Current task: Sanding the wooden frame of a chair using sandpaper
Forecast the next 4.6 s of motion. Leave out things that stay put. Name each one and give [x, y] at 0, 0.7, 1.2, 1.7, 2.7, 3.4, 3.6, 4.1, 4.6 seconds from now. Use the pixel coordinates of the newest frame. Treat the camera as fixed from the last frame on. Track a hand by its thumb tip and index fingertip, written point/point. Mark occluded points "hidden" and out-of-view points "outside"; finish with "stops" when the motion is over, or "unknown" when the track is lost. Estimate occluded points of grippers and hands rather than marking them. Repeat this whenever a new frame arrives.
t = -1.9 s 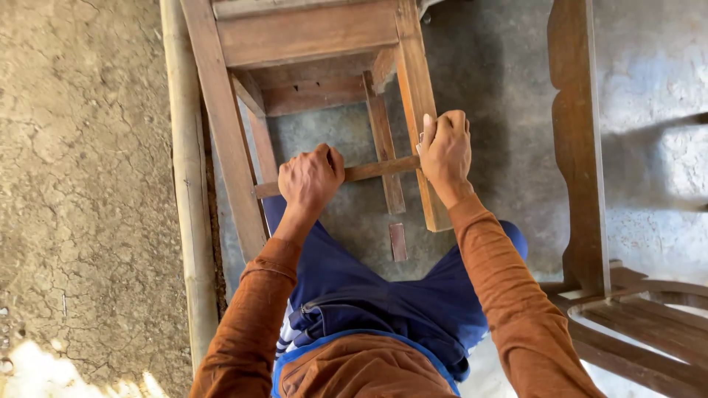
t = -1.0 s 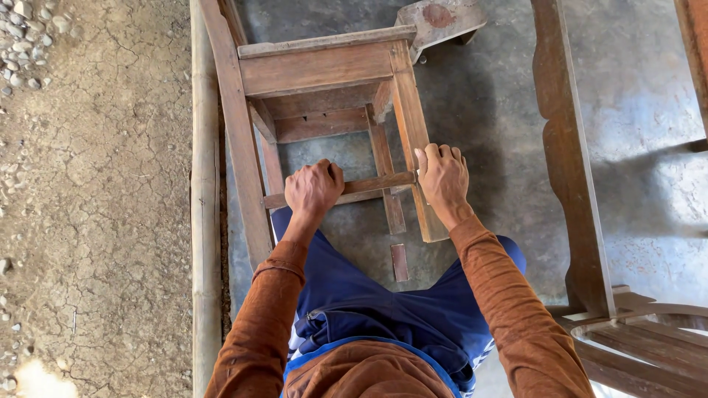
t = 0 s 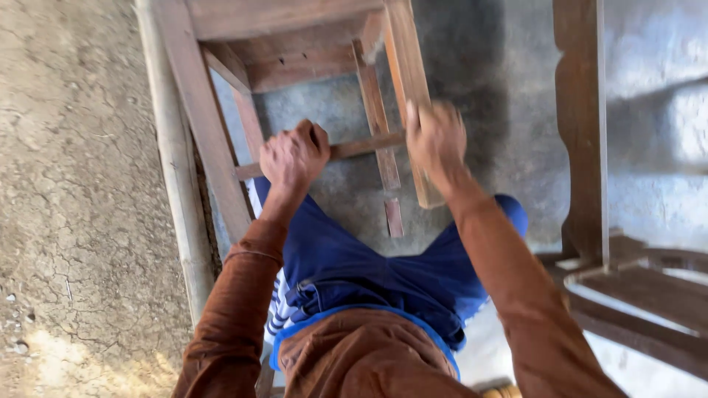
folded reddish-brown sandpaper: hidden hidden hidden hidden hidden hidden hidden [510, 182] [497, 263]
left hand: [311, 129]/[306, 146] [311, 129]/[309, 154] [310, 131]/[308, 156] [314, 135]/[310, 155] [302, 131]/[302, 152] [307, 140]/[306, 159] [308, 141]/[305, 158] [390, 166]/[375, 136] [441, 86]/[424, 53]
right hand: [409, 112]/[419, 132] [411, 150]/[417, 154] [397, 92]/[407, 99] unknown

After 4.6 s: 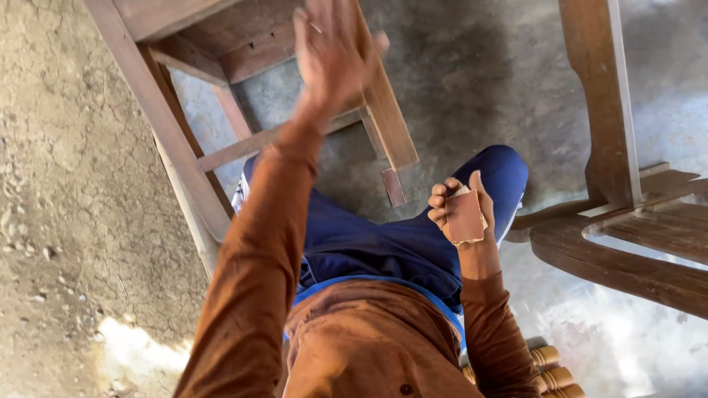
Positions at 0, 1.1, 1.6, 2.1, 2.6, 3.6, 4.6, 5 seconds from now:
folded reddish-brown sandpaper: [465, 217] [350, 115] [320, 97] [226, 155] [290, 133] [264, 132] [221, 184] [199, 147]
left hand: [370, 38]/[341, 4] [211, 196]/[184, 192] [167, 190]/[163, 192] [167, 190]/[180, 198] [175, 190]/[190, 198] [165, 192]/[186, 198] [223, 202]/[217, 205] [196, 172]/[182, 142]
right hand: [478, 175]/[457, 188] [355, 130]/[346, 110] [321, 121]/[309, 96] [241, 157]/[221, 137] [284, 145]/[265, 126] [252, 144]/[224, 133] [288, 186]/[287, 184] [387, 163]/[383, 161]

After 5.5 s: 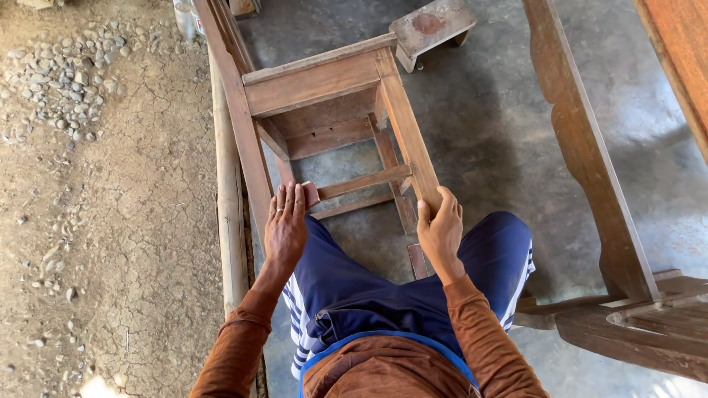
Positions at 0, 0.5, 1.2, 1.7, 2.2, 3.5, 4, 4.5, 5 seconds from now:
folded reddish-brown sandpaper: [306, 196] [366, 192] [394, 182] [310, 199] hidden [311, 197] [335, 190] [297, 196] [293, 197]
left hand: [299, 214]/[299, 185] [348, 202]/[361, 176] [375, 192]/[390, 168] [311, 207]/[314, 192] [302, 220]/[284, 210] [279, 220]/[252, 213] [272, 222]/[257, 217] [262, 224]/[257, 216] [259, 226]/[259, 218]
right hand: [421, 203]/[438, 188] [420, 205]/[437, 190] [425, 203]/[439, 188] [412, 205]/[429, 186] [413, 176]/[401, 159] [313, 204]/[305, 190] [332, 197]/[319, 188] [305, 205]/[290, 197] [298, 209]/[280, 199]

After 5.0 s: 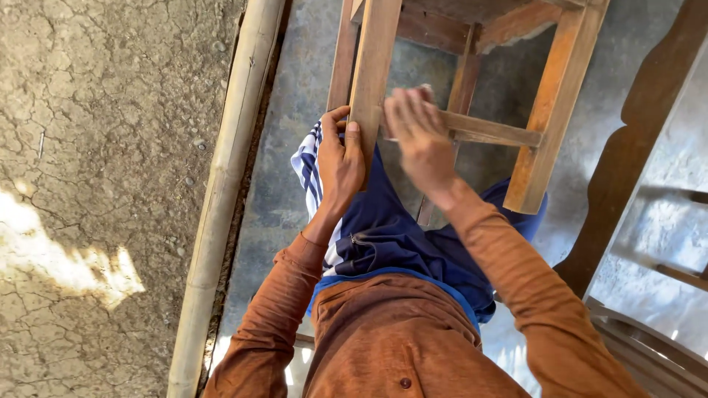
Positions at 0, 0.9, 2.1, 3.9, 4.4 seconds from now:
folded reddish-brown sandpaper: [409, 108] [432, 112] [418, 98] [483, 132] [546, 132]
right hand: [405, 127]/[391, 103] [416, 128]/[404, 103] [401, 122]/[386, 98] [469, 131]/[481, 107] [494, 142]/[514, 118]

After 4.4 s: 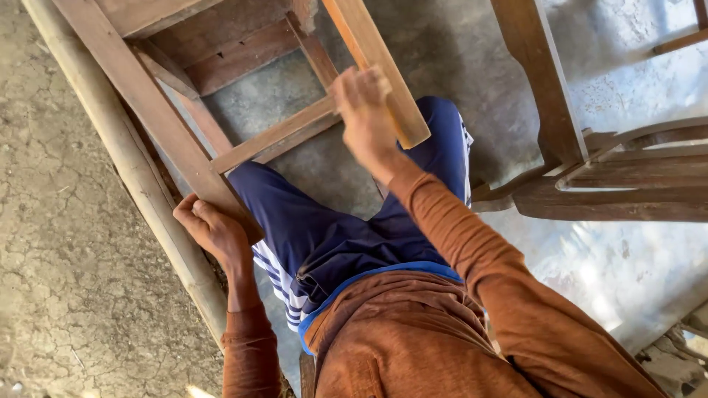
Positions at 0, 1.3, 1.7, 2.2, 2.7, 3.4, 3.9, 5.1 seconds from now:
folded reddish-brown sandpaper: [374, 84] [484, 117] [492, 119] [486, 109] [441, 85] [270, 137] [220, 159] [251, 147]
left hand: [197, 203]/[203, 195] [293, 107]/[274, 92] [210, 155]/[221, 166] [208, 191]/[212, 193] [233, 146]/[229, 167] [205, 175]/[216, 193] [199, 174]/[208, 194] [191, 182]/[206, 200]
right hand: [343, 121]/[338, 94] [481, 110]/[486, 106] [497, 113]/[495, 96] [477, 110]/[481, 94] [439, 90]/[437, 77] [272, 135]/[265, 135] [240, 151]/[221, 153] [253, 143]/[233, 148]

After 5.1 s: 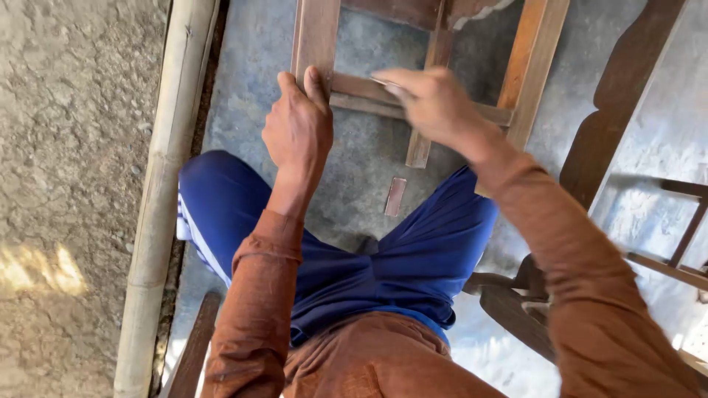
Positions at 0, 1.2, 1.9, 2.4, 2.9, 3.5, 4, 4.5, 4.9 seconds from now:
folded reddish-brown sandpaper: [385, 84] [467, 102] [471, 108] [430, 101] [345, 72] [417, 82] [352, 76] [337, 66] [338, 66]
right hand: [389, 82]/[371, 71] [471, 103]/[462, 98] [471, 120]/[469, 118] [437, 110]/[424, 102] [370, 85]/[357, 70] [418, 89]/[405, 84] [380, 83]/[370, 83] [352, 70]/[356, 82] [353, 73]/[349, 80]

